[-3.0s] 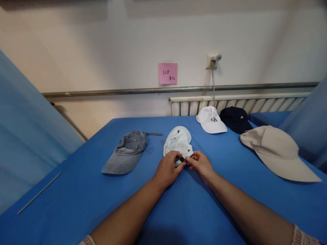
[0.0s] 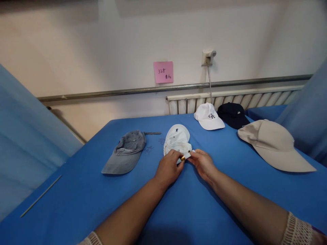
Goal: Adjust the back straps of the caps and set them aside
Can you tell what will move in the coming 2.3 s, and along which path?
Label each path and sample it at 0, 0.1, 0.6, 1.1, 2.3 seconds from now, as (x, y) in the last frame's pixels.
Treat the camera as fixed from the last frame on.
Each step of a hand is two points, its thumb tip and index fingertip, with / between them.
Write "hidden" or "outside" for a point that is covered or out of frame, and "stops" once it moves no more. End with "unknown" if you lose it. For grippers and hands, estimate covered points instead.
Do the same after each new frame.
right hand: (190, 151)/(194, 155) (189, 151)/(194, 155) (190, 150)/(193, 155) (184, 155)/(185, 157) (186, 155)/(189, 158)

